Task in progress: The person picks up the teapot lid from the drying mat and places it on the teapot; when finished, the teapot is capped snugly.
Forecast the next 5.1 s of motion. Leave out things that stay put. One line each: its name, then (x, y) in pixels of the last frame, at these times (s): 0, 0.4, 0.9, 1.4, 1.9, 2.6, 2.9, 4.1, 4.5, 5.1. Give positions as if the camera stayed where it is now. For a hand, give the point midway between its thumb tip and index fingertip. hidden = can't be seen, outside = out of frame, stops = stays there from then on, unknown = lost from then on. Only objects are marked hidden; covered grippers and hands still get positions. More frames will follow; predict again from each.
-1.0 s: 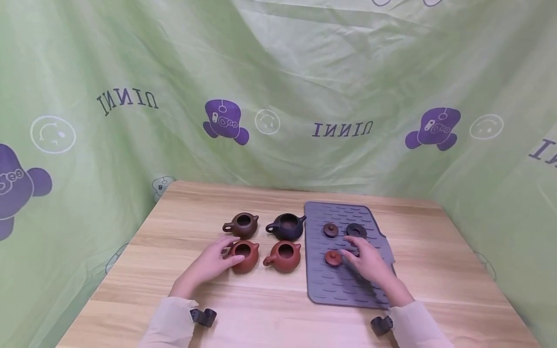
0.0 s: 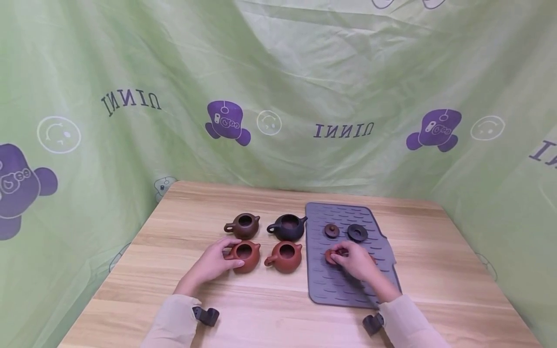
red clay teapot lid: (332, 256) (314, 245) (279, 239) (254, 242) (244, 248) stops
left hand: (242, 254) (242, 254) (243, 254) (243, 254) (243, 254) (242, 253) (242, 253) (279, 253) stops
right hand: (333, 256) (315, 244) (278, 240) (254, 241) (243, 248) (241, 250) (243, 247) (358, 250) (371, 257) (367, 261)

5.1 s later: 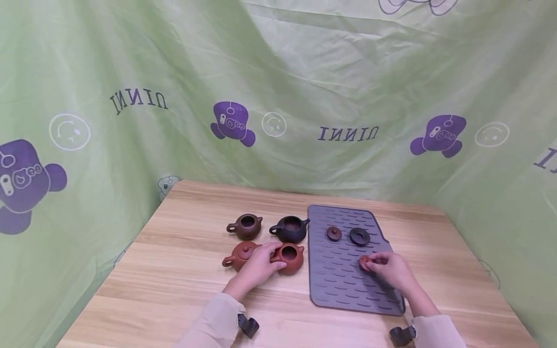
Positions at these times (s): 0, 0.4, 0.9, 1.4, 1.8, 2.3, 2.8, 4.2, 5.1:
red clay teapot lid: (366, 263) (356, 254) (333, 246) (302, 244) (289, 250) stops
brown clay teapot lid: (334, 233) (334, 233) (334, 233) (334, 233) (334, 233) (334, 233) (334, 233) (333, 233) (294, 212)
left hand: (285, 256) (285, 256) (285, 257) (285, 256) (285, 256) (285, 256) (277, 243) (240, 224) (241, 225)
right hand: (369, 265) (357, 255) (335, 246) (303, 245) (291, 251) (289, 253) (301, 240) (335, 232) (294, 212)

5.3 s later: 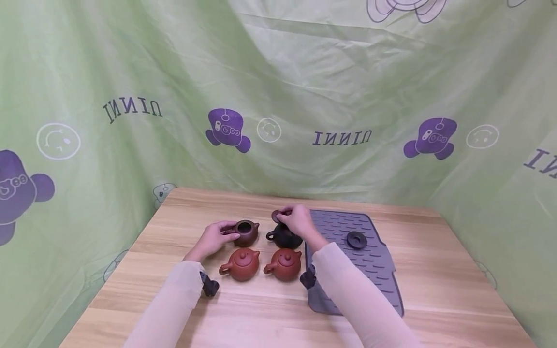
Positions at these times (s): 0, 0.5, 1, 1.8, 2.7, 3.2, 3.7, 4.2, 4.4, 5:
brown clay teapot lid: (278, 216) (256, 220) (245, 226) stops
black teapot lid: (357, 240) (357, 240) (357, 240) (357, 240) (357, 240) (357, 240) (355, 240) (355, 239) (355, 240) (346, 233)
left hand: (237, 230) (237, 231) (237, 231) (238, 231) (255, 222) (273, 227) (280, 232) stops
right hand: (278, 215) (256, 220) (246, 224) (242, 227) (288, 212) (328, 221) (358, 233) (361, 240) (360, 240) (351, 234)

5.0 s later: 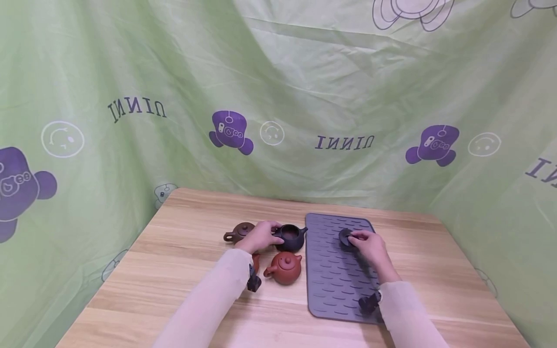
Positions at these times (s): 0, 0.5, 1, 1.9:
black teapot lid: (347, 237) (323, 230) (304, 228) (291, 230)
right hand: (352, 238) (327, 231) (307, 229) (292, 229)

